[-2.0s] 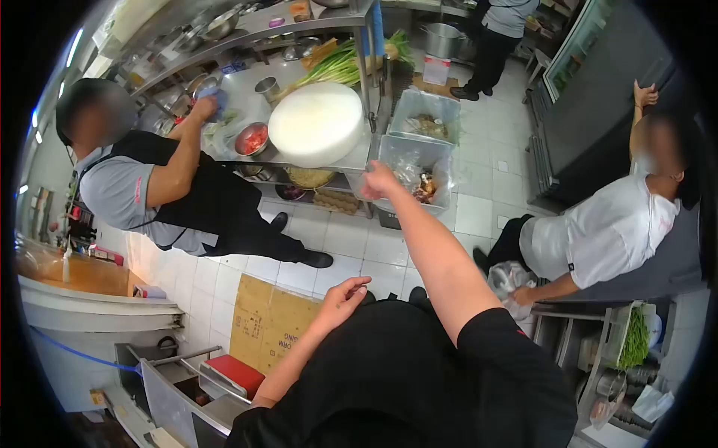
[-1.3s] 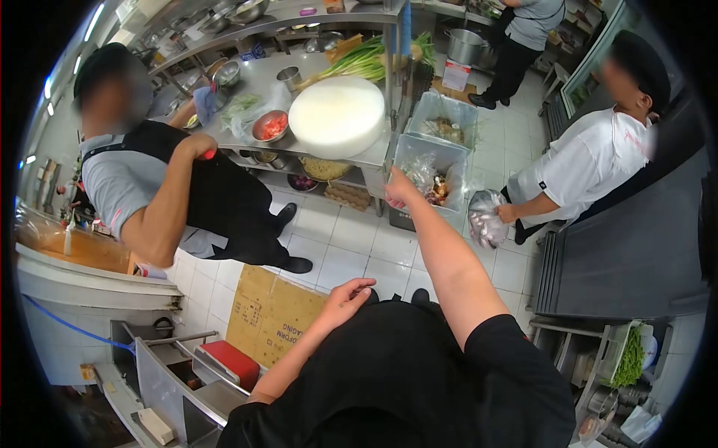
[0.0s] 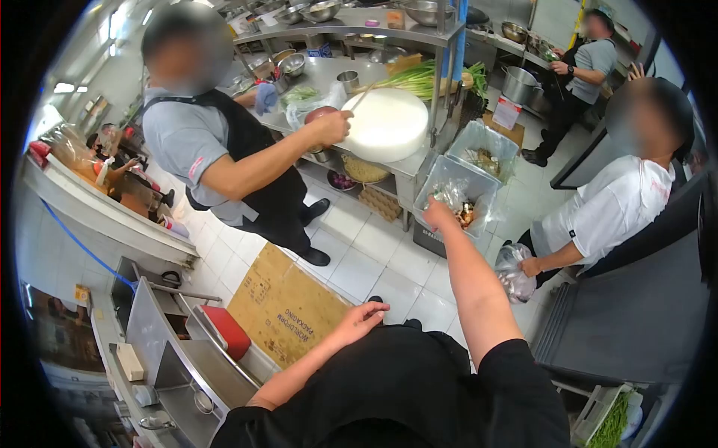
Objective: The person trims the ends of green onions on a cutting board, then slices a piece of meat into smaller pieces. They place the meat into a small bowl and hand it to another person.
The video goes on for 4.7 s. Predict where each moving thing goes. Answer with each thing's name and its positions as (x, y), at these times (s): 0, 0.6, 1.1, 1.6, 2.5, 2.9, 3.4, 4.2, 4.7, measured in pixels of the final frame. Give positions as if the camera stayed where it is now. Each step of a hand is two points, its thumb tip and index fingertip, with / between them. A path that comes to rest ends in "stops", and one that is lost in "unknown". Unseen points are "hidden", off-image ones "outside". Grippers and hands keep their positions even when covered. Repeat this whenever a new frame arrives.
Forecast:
red-handled chef's knife: (355, 105) (355, 105) (383, 106) (401, 179) (421, 148) (421, 148) (430, 142) (431, 163) (431, 163)
left hand: (382, 315)/(388, 307) (391, 313)/(397, 307) (306, 267)/(312, 262) (275, 249)/(282, 246) (277, 260)/(284, 258) (279, 285)/(283, 286) (264, 291)/(267, 292) (242, 231)/(243, 237) (269, 240)/(271, 243)
right hand: (429, 215)/(428, 200) (430, 217)/(431, 205) (360, 127)/(373, 120) (385, 188)/(401, 177) (405, 133)/(407, 143) (367, 234)/(373, 239) (422, 138)/(432, 139) (403, 207)/(407, 212) (361, 243)/(367, 249)

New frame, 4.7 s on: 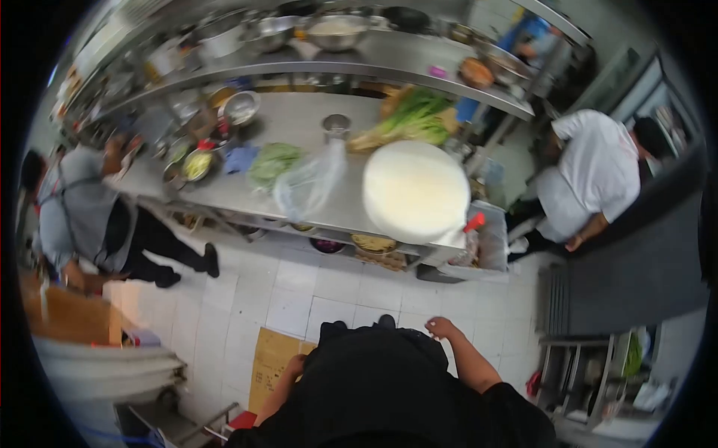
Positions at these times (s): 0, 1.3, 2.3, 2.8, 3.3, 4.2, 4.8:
red-handled chef's knife: (471, 225) (471, 225) (471, 225) (508, 209) (548, 262) (482, 236) (454, 214)
left hand: (311, 359)/(310, 358) (316, 352)/(312, 350) (305, 344)/(304, 345) (316, 340)/(319, 338) (299, 302)/(300, 303) (389, 179)/(396, 177) (398, 135)/(393, 131)
right hand: (423, 326)/(426, 326) (462, 256)/(472, 252) (458, 253)/(471, 247) (536, 186)/(536, 188) (554, 272)/(558, 275) (483, 267)/(489, 272) (462, 253)/(473, 232)

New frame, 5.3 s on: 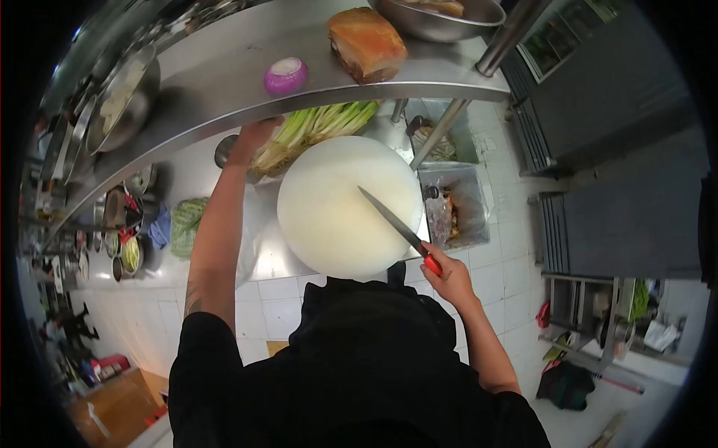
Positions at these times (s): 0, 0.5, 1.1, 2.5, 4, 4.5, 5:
red-handled chef's knife: (398, 227) (401, 227) (413, 233) (403, 235) (393, 223) (335, 232) (287, 234)
green onion root ends: hidden hidden hidden hidden (308, 226) (299, 241) (300, 250)
left hand: (276, 116)/(277, 117) (281, 128)/(275, 123) (281, 126)/(279, 117) (266, 112)/(261, 99) (314, 237)/(301, 220) (296, 255)/(292, 248) (304, 265)/(298, 259)
right hand: (423, 268)/(426, 244) (430, 264)/(428, 240) (424, 279)/(429, 256) (426, 276)/(427, 252) (423, 258)/(421, 240) (371, 266)/(371, 251) (317, 256)/(321, 241)

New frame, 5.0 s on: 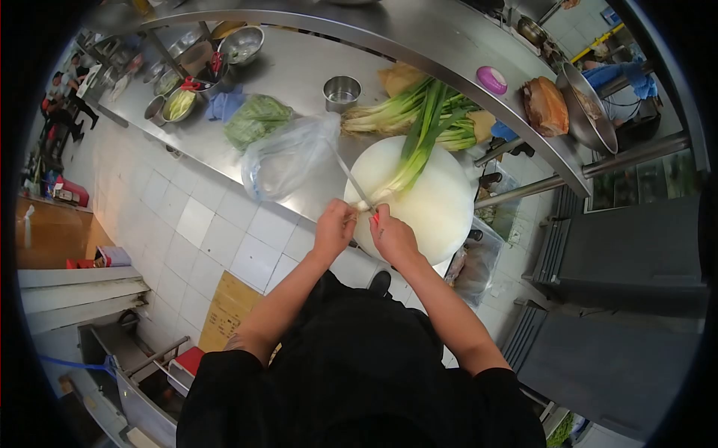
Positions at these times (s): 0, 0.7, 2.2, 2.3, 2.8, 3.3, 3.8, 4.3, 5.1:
red-handled chef's knife: (356, 186) (387, 203) (342, 187) (344, 187) (508, 230) (455, 264) (421, 272) (420, 234) (471, 245)
green onion root ends: (358, 206) (341, 220) (331, 214) (334, 223) (485, 264) hidden hidden hidden hidden
left hand: (351, 220)/(352, 212) (328, 231)/(325, 231) (314, 218)/(323, 212) (310, 223)/(318, 217) (480, 280)/(488, 263) (359, 164)/(350, 163) (474, 264)/(481, 261) (369, 163)/(375, 145) (386, 200)/(406, 173)
right hand: (370, 220)/(381, 211) (403, 235)/(411, 223) (362, 214)/(370, 205) (370, 217)/(378, 208) (514, 282)/(521, 268) (470, 303)/(473, 293) (430, 308)/(435, 300) (433, 276)/(439, 268) (460, 284)/(458, 282)

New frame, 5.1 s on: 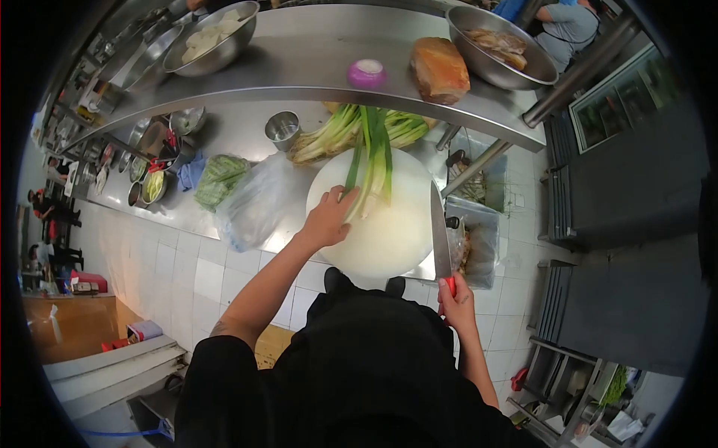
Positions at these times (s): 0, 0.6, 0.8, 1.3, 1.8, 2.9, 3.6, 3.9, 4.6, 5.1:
red-handled chef's knife: (442, 237) (449, 236) (445, 238) (403, 229) (368, 201) hidden hidden hidden hidden hidden
small bunch of green onions: (374, 159) (407, 155) (397, 137) stops
left hand: (343, 221)/(354, 189) (415, 191)/(399, 156) (379, 188)/(374, 167) (328, 277)/(336, 264) (235, 300)/(232, 287) (188, 328)/(189, 325) (155, 328)/(157, 327) (134, 299)/(136, 300) (58, 146)/(55, 139) (90, 201)/(92, 200)
right hand: (441, 281)/(440, 279) (448, 281)/(448, 278) (450, 281)/(453, 275) (417, 271)/(420, 259) (375, 242)/(381, 221) (144, 275)/(147, 273) (94, 230)/(99, 228) (82, 207)/(84, 206) (87, 195)/(89, 192) (96, 214)/(97, 220)

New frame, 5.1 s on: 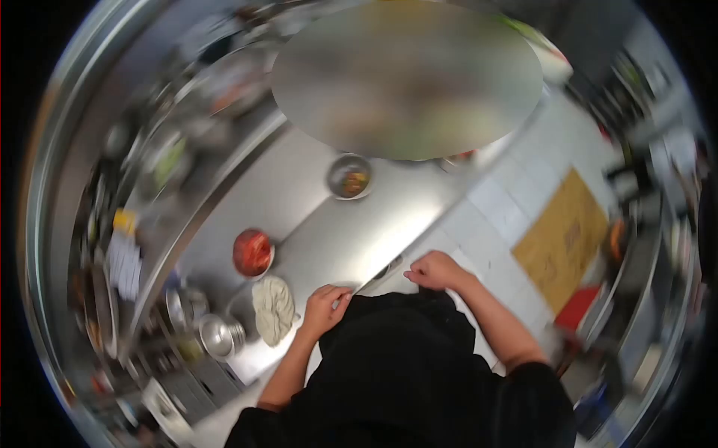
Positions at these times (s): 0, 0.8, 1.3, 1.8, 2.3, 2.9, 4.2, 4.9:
small white square bowl: hidden hidden hidden hidden (498, 230) (558, 147) (524, 79) (524, 79)
steel colander bowl: (361, 111) (361, 111) (361, 111) (361, 111) (361, 111) (360, 121) (542, 32) (539, 60)
browned piece of meat: (357, 121) (357, 121) (357, 121) (357, 121) (357, 121) (365, 127) (532, 43) (542, 53)
left hand: (349, 297)/(349, 292) (368, 283)/(352, 251) (368, 282)/(351, 251) (366, 276)/(352, 251) (332, 134)/(328, 142) (318, 165)/(317, 169) (532, 41)/(533, 44) (544, 93)/(540, 96)
right hand: (408, 274)/(423, 275) (447, 194)/(438, 189) (446, 193)/(438, 188) (444, 194)/(447, 190) (512, 236)/(515, 233) (566, 156)/(566, 154) (560, 55)/(557, 49) (564, 59)/(560, 53)

